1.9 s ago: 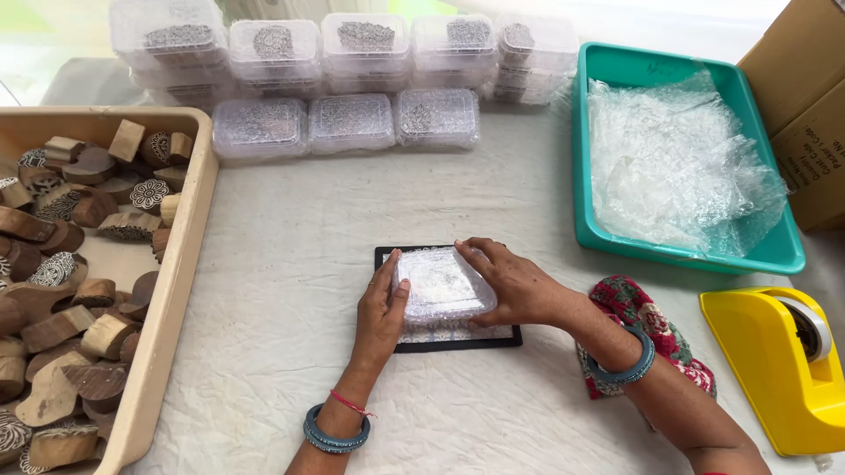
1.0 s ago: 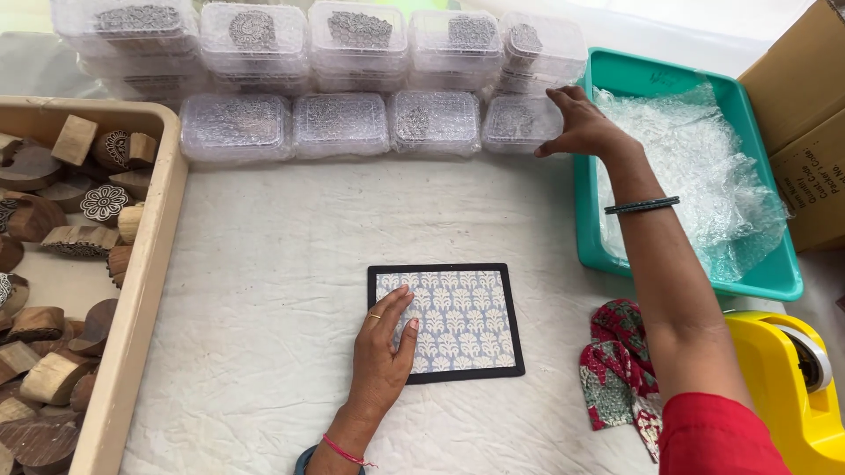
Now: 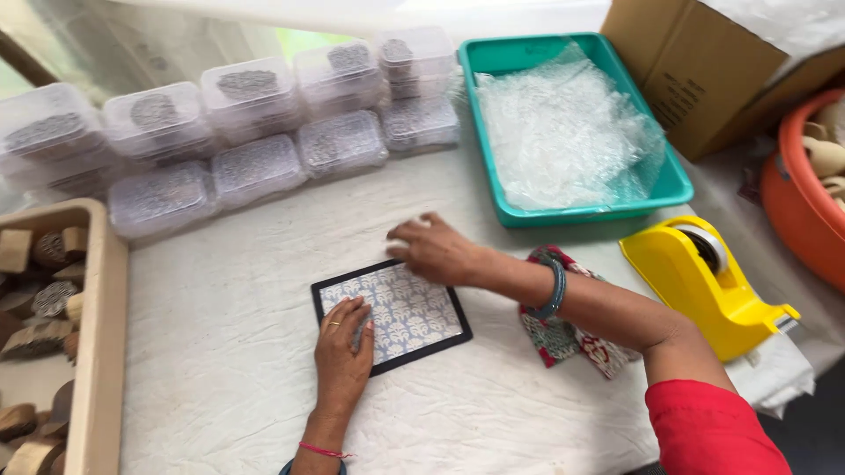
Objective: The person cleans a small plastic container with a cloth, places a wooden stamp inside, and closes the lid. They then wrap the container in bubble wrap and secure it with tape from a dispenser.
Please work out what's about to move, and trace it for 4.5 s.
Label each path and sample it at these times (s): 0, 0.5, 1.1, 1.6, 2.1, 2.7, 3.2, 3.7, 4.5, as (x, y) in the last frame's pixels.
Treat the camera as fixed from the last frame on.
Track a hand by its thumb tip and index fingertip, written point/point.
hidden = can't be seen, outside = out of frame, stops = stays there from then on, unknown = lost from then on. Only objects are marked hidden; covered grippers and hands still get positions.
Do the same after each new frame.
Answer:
clear hinged plastic container: hidden hidden outside outside outside (295, 364) (357, 303) (368, 286) (343, 265)
red and green floral cloth: (570, 317) (570, 317) (570, 317) (570, 317) (570, 317) (570, 317) (570, 317) (570, 317) (343, 317)
left hand: (369, 323)/(368, 308) (366, 323)/(363, 308) (340, 357)/(325, 327) outside unknown
right hand: (409, 262)/(388, 249) (528, 266)/(514, 245) (433, 258)/(414, 229) (416, 270)/(407, 247) (414, 290)/(404, 265) (415, 287)/(395, 256) (419, 261)/(402, 271) (459, 291)/(458, 256) (352, 331)/(323, 303)

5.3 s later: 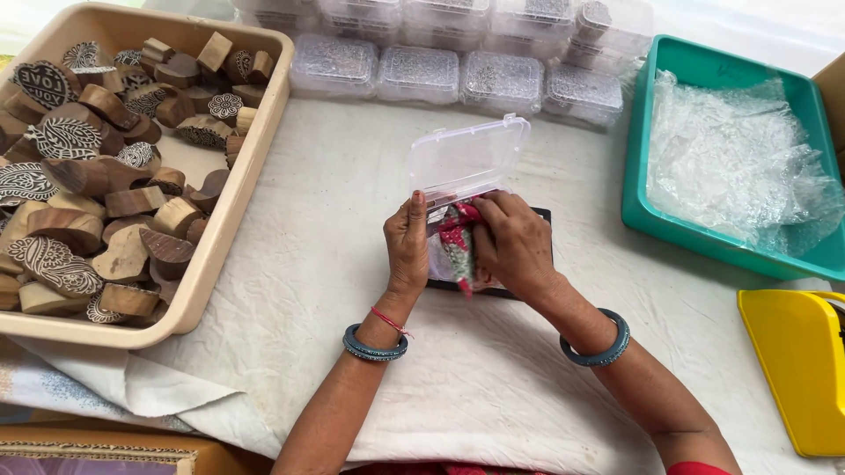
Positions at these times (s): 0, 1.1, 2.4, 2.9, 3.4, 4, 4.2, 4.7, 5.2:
clear hinged plastic container: (459, 201) (483, 247) (486, 224) (444, 203) (435, 183) (436, 183) (462, 186) (440, 191) (487, 235)
red and green floral cloth: (458, 240) (487, 201) (500, 237) (531, 198) (472, 229) (465, 235) (501, 222) (501, 180) (510, 203)
left hand: (414, 194)/(447, 198) (466, 218)/(465, 200) (450, 205)/(446, 200) (413, 200)/(415, 201) (401, 204)/(404, 203) (427, 210)/(430, 211) (437, 202)/(435, 190) (453, 218)/(458, 199) (463, 227)/(469, 217)
right hand: (479, 224)/(475, 202) (489, 192)/(491, 170) (528, 182)/(491, 178) (539, 212)/(531, 194) (461, 272)/(452, 256) (462, 276)/(446, 265) (495, 253)/(488, 235) (486, 223)/(481, 194) (526, 206)/(524, 168)

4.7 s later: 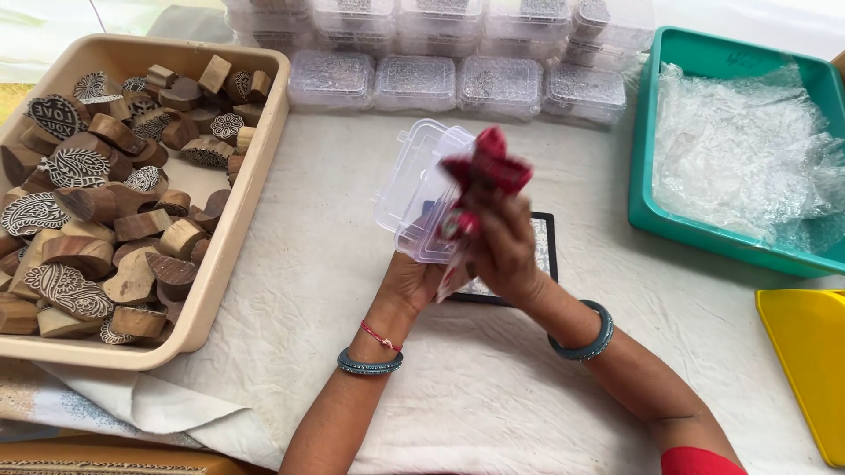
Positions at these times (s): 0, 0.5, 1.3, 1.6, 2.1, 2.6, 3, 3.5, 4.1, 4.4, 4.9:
clear hinged plastic container: (429, 195) (476, 236) (471, 243) (478, 258) (500, 290) (469, 258) (466, 241) (464, 251) (427, 222) (448, 224) (435, 220)
red and green floral cloth: (481, 182) (493, 204) (508, 233) (501, 274) (500, 218) (529, 224) (512, 197) (472, 201) (530, 219) (488, 238) (459, 244)
left hand: (443, 222)/(448, 203) (452, 230)/(458, 220) (438, 213)/(446, 210) (440, 214)/(445, 222) (469, 230)/(480, 201) (433, 203)/(436, 188) (418, 202)/(428, 216) (439, 217)/(453, 212) (373, 203)/(389, 188) (416, 220)/(426, 191) (399, 215)/(405, 191)
right hand: (473, 225)/(464, 197) (511, 207)/(507, 169) (525, 217)/(511, 208) (532, 248)/(516, 253) (527, 223)/(511, 199) (557, 202)/(536, 187) (521, 204)/(520, 186) (470, 225)/(468, 195) (551, 212)/(548, 201) (479, 241)/(478, 222) (450, 248)/(451, 210)

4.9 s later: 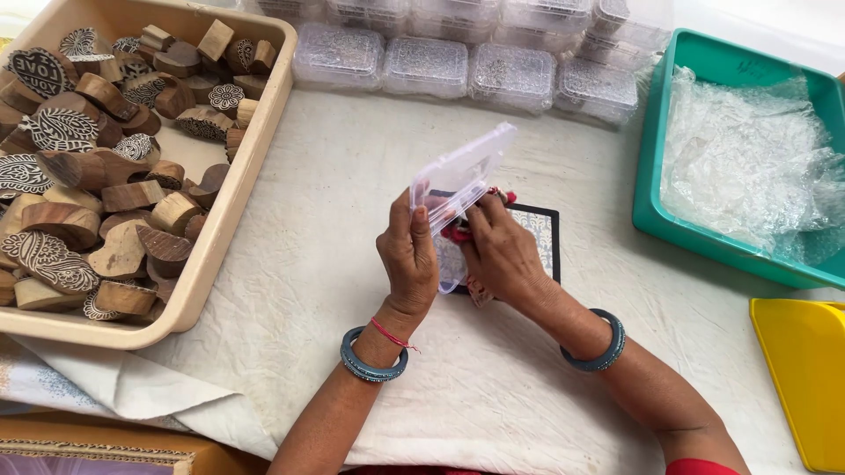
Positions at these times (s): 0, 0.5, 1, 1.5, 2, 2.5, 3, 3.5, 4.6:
clear hinged plastic container: (452, 211) (430, 194) (421, 199) (464, 239) (488, 189) (493, 224) stops
red and green floral cloth: (473, 237) (449, 290) (467, 244) (490, 259) (611, 294) (668, 332) (695, 324) stops
left hand: (417, 205)/(422, 180) (366, 190)/(381, 178) (354, 192)/(373, 192) (388, 178)/(410, 184) (435, 131)/(445, 147) (477, 246)/(457, 200) (484, 266)/(473, 229) (475, 253)/(468, 219) (179, 145)/(198, 108)
right hand: (461, 241)/(464, 202) (457, 298)/(446, 286) (455, 277)/(449, 267) (504, 228)/(472, 206) (600, 289)/(571, 270) (672, 317)/(678, 281) (535, 296)/(535, 252) (779, 246)/(778, 238) (551, 230)/(557, 203)

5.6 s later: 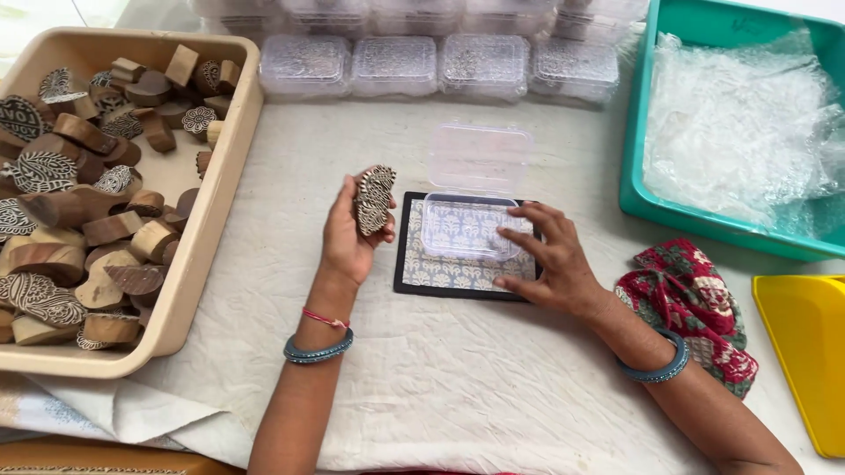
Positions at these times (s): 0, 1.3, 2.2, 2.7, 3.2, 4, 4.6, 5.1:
clear hinged plastic container: (471, 219) (476, 199) stops
red and green floral cloth: (687, 306) (412, 247) (407, 243) (418, 242) (424, 249) (439, 230) (503, 235) (616, 276)
carved oblong wooden stamp: (374, 201) (392, 221) (381, 225) (396, 237) (386, 210) (406, 212) (456, 228) (466, 234)
left hand: (344, 177)/(375, 171) (370, 194)/(399, 187) (354, 202)/(396, 204) (376, 206)/(406, 211) (364, 202)/(376, 184) (415, 224)/(394, 195) (463, 252)/(441, 201) (461, 253)/(451, 215)
right hand: (499, 273)/(502, 229) (432, 270)/(427, 247) (417, 278)/(400, 253) (413, 247)/(413, 217) (419, 264)/(420, 237) (420, 254)/(434, 202) (485, 255)/(496, 215) (590, 277)/(599, 213)

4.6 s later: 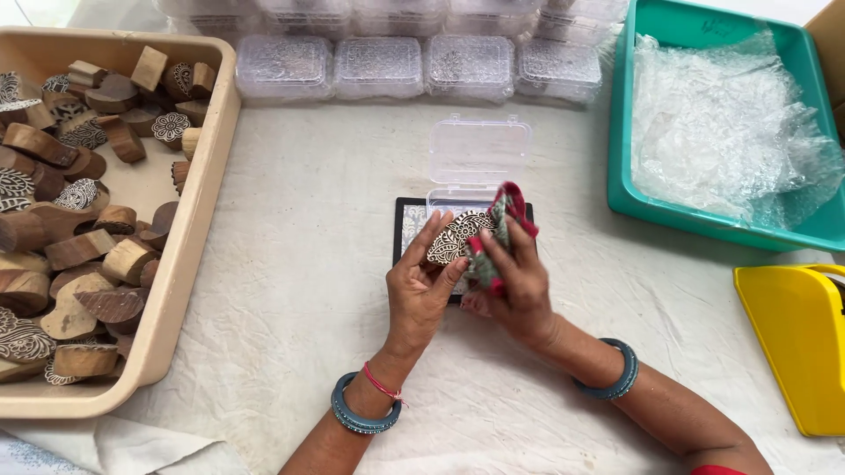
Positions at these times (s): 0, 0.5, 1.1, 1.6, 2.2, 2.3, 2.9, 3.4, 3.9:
clear hinged plastic container: (475, 198) (475, 198) (475, 198) (475, 198) (471, 212) (470, 213) (467, 218) (470, 220) (458, 216)
red and green floral cloth: (499, 240) (607, 275) (638, 261) stops
carved oblong wooden stamp: (457, 237) (465, 243) (493, 208) (472, 219) stops
left hand: (463, 260)/(437, 210) (459, 261)/(447, 223) (446, 251)/(423, 208) (443, 262)/(430, 222) (443, 263)/(428, 221) (434, 259)/(419, 215) (427, 251)/(429, 217) (432, 257)/(430, 212) (433, 251)/(414, 189)
right hand: (483, 262)/(494, 221) (585, 277)/(592, 215) (498, 229)/(497, 190) (481, 238)/(480, 202) (531, 155)/(530, 132) (540, 168)/(525, 162) (500, 251)/(495, 237) (494, 253)/(492, 226) (472, 258)/(460, 216)

